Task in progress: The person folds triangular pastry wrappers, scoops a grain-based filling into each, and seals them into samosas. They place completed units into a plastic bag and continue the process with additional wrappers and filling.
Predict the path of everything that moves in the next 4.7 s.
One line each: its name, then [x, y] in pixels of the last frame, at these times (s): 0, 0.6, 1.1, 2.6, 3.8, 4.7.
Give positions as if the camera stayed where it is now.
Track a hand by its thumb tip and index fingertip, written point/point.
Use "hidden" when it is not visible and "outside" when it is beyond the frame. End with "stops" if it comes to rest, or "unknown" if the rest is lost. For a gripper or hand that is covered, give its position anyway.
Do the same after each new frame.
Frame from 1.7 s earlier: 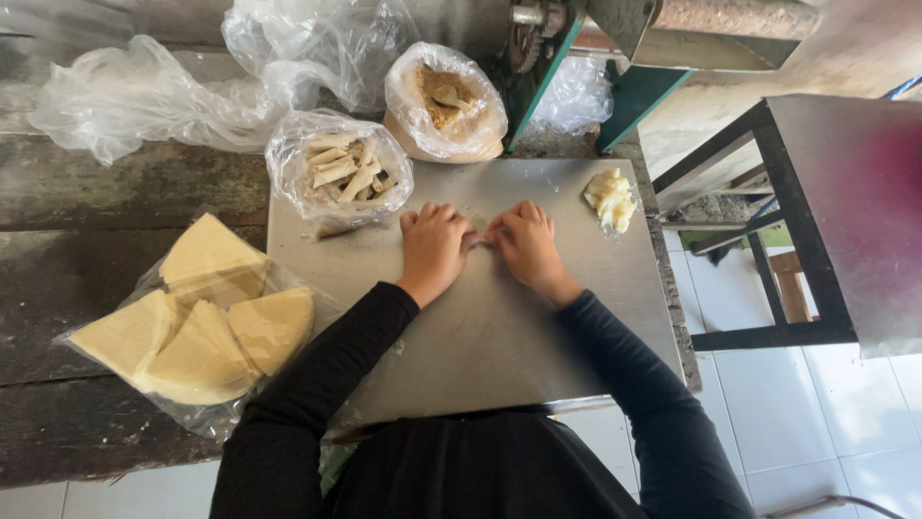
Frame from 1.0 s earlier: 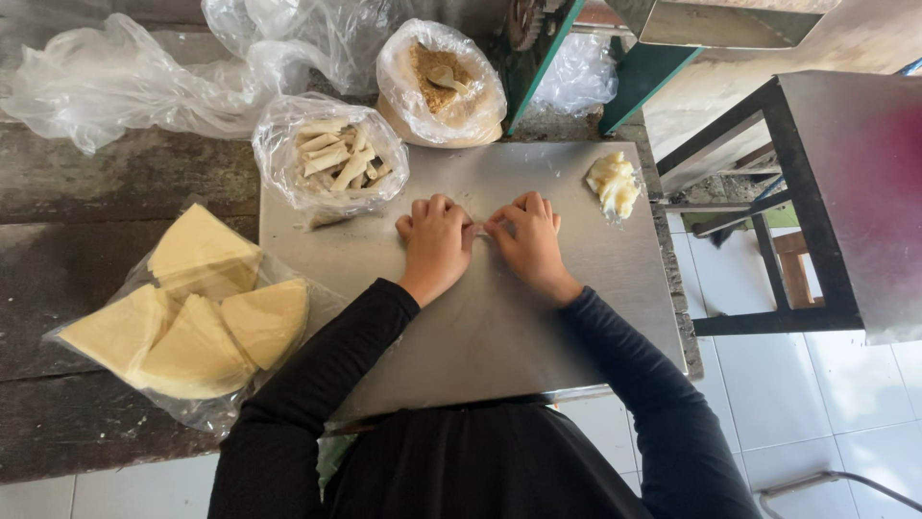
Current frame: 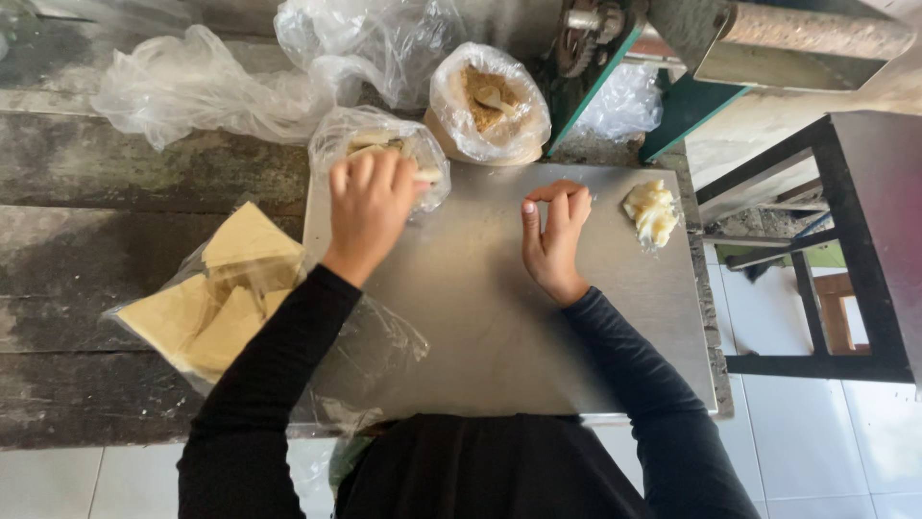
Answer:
clear plastic bag of triangular wrappers: [238, 307] [243, 320] [216, 328] [218, 321] [232, 314] [232, 314]
small stack of triangular wrappers: hidden hidden hidden [291, 322] [528, 262] [516, 230]
left hand: [436, 183]/[410, 164] [360, 383]/[355, 381] [311, 343]/[314, 332] [375, 350]/[381, 328] [467, 340]/[478, 330] [503, 215]/[520, 217]
right hand: [527, 203]/[532, 200] [412, 407]/[400, 400] [348, 361]/[335, 348] [304, 326]/[306, 292] [542, 241]/[540, 227] [527, 227]/[534, 203]

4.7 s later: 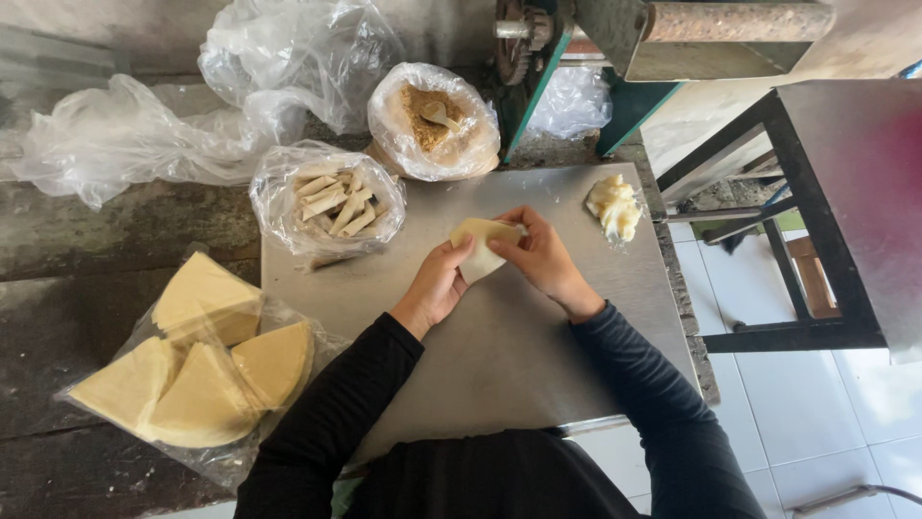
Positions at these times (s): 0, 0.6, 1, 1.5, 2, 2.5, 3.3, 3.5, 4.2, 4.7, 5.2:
small stack of triangular wrappers: [483, 245] [475, 250] [484, 257] [495, 255] [497, 261] [494, 259] [484, 250] [481, 250] [481, 251] [491, 249] [488, 247]
thin triangular pastry wrapper: hidden hidden [493, 259] [521, 217] [549, 195] [545, 200] [550, 217] [550, 217] [550, 217] [550, 217] hidden
thin triangular pastry wrapper: hidden hidden hidden hidden hidden hidden hidden hidden [491, 242] [603, 189] [544, 208]
left hand: [467, 232]/[486, 231] [446, 211]/[497, 232] [487, 268]/[505, 248] [490, 261]/[508, 248] [489, 259]/[507, 249] [488, 257]/[506, 246] [457, 213]/[496, 227] [454, 210]/[498, 229] [485, 251]/[501, 237] stops
right hand: [492, 242]/[497, 217] [494, 266]/[493, 255] [506, 256]/[499, 254] [550, 201]/[540, 202] [543, 213]/[538, 199] [537, 227]/[530, 215] [510, 267]/[503, 241] [498, 278]/[490, 261] [498, 265]/[498, 249] [593, 186]/[591, 179] [551, 226]/[539, 218]

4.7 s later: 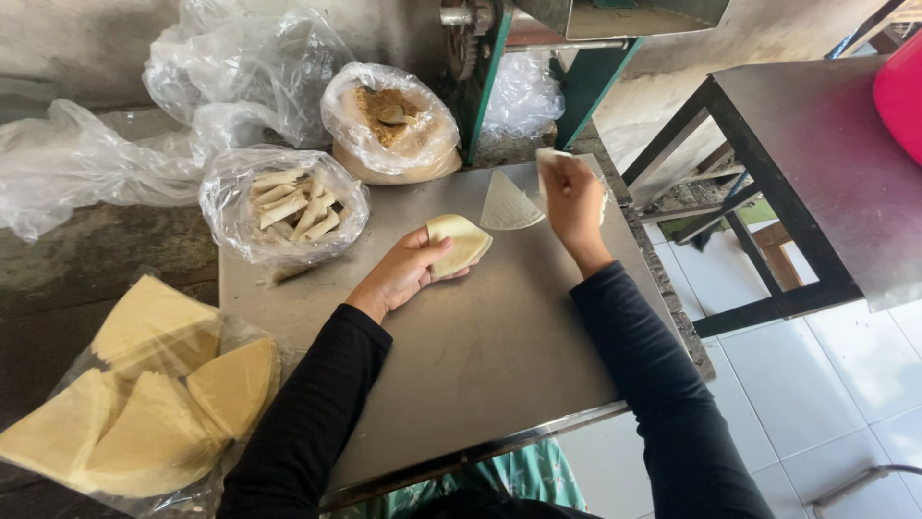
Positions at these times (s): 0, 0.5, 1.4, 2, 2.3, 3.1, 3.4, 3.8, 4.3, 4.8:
thin triangular pastry wrapper: [556, 173] [503, 198] stops
left hand: [448, 240]/[464, 230] [447, 239]/[462, 229] [447, 238]/[462, 228] [448, 239]/[462, 229] [448, 239]/[462, 229] [450, 241]/[464, 229] [448, 240]/[463, 228] [450, 240]/[464, 228] [447, 235]/[463, 227] [415, 209]/[463, 229]
right hand: [547, 171]/[543, 165] [513, 214]/[500, 209] [512, 221]/[497, 215] [522, 222]/[499, 214] [518, 219]/[501, 210] [521, 208]/[501, 193] [519, 215]/[499, 199] [520, 217]/[500, 202] [496, 214]/[491, 196] [467, 271]/[459, 253]

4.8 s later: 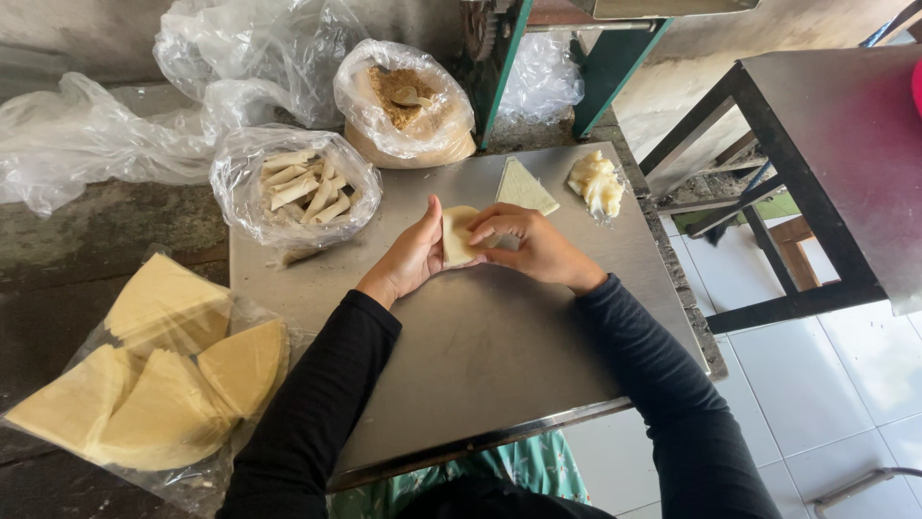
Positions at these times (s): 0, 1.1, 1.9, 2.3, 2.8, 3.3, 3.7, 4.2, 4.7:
thin triangular pastry wrapper: hidden [504, 188] [518, 189] [518, 188] [518, 187] [520, 188] [519, 188] [527, 192] [527, 192]
left hand: [429, 196]/[477, 218] [460, 222]/[479, 227] [444, 211]/[464, 207] [443, 210]/[464, 208] [444, 210]/[465, 209] [445, 210]/[466, 209] [444, 209]/[465, 209] [422, 193]/[472, 209] [465, 232]/[476, 224]
right hand: [481, 262]/[474, 244] [525, 187]/[515, 185] [525, 206]/[517, 190] [522, 212]/[513, 193] [525, 213]/[514, 196] [523, 213]/[517, 197] [520, 216]/[516, 197] [477, 261]/[467, 235] [475, 238]/[477, 224]

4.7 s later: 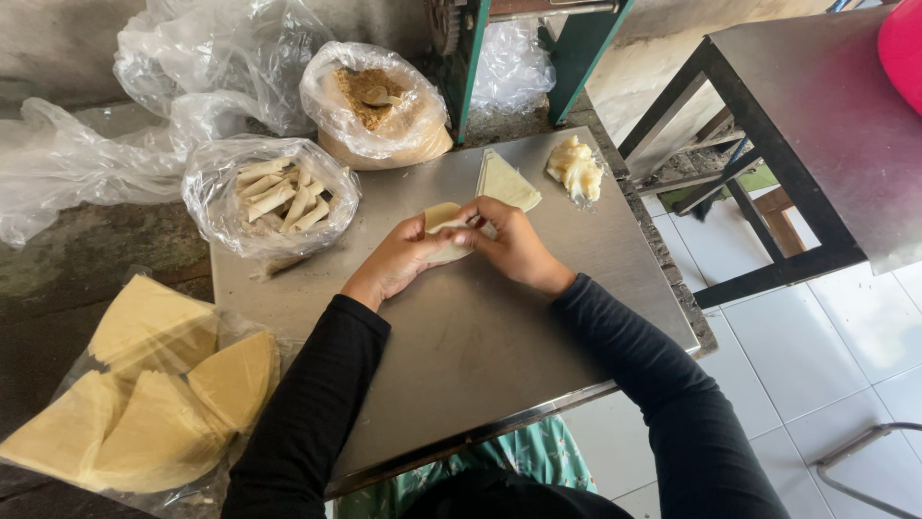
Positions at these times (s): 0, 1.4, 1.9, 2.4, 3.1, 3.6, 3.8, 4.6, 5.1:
thin triangular pastry wrapper: [455, 235] [498, 188] [501, 186] [501, 186] hidden hidden hidden hidden hidden
thin triangular pastry wrapper: hidden hidden hidden hidden [471, 204] [494, 195] stops
left hand: [447, 229]/[458, 220] [440, 217]/[458, 217] [433, 210]/[456, 215] [405, 193]/[459, 209] [456, 238]/[468, 228] [440, 218]/[458, 215] [440, 219]/[458, 216] [428, 206]/[459, 215] [414, 196]/[462, 212]
right hand: [457, 235]/[458, 220] [513, 206]/[498, 192] [489, 217]/[490, 195] [461, 262]/[452, 241] [486, 205]/[481, 199] [512, 201]/[502, 189] [508, 208]/[498, 197] [492, 230]/[491, 203] [461, 242]/[456, 234]

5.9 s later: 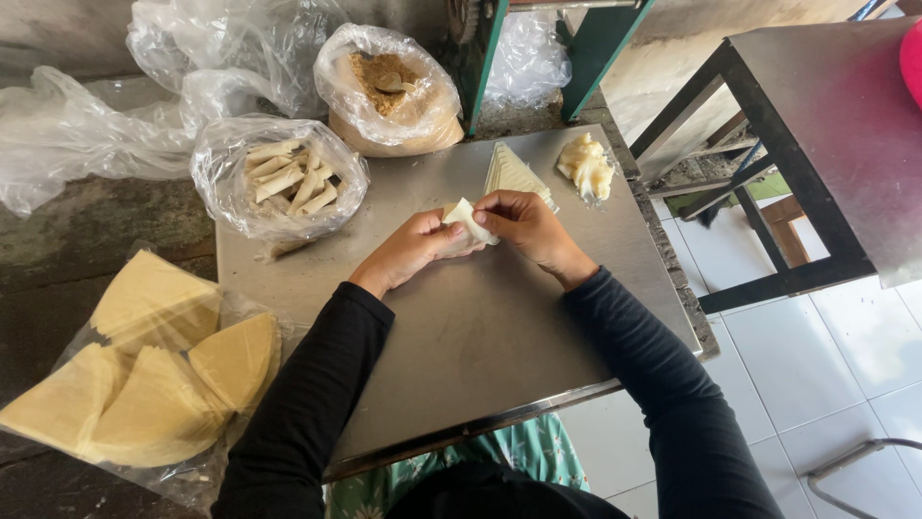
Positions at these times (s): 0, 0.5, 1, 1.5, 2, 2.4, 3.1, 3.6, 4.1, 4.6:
small stack of triangular wrappers: [461, 228] [460, 228] [457, 203] [464, 201] [460, 208] [462, 210] [454, 207] [455, 207] [454, 206] [460, 212]
thin triangular pastry wrapper: [470, 219] [471, 218] [464, 206] [470, 205] [511, 189] [544, 159] [511, 200] [511, 199] [510, 199] [513, 208]
left hand: [463, 225]/[481, 225] [457, 215]/[479, 222] [458, 228]/[468, 203] [464, 230]/[480, 194] [448, 207]/[467, 199] [443, 205]/[462, 197] [439, 203]/[458, 194] [440, 203]/[458, 193] [440, 203]/[457, 194] [421, 190]/[463, 196]
right hand: [478, 216]/[472, 218] [480, 214]/[472, 220] [483, 218]/[475, 223] [471, 222]/[473, 215] [538, 173]/[523, 170] [574, 146]/[545, 143] [524, 202]/[516, 193] [520, 209]/[510, 201] [514, 208]/[511, 202] [493, 213]/[494, 190]

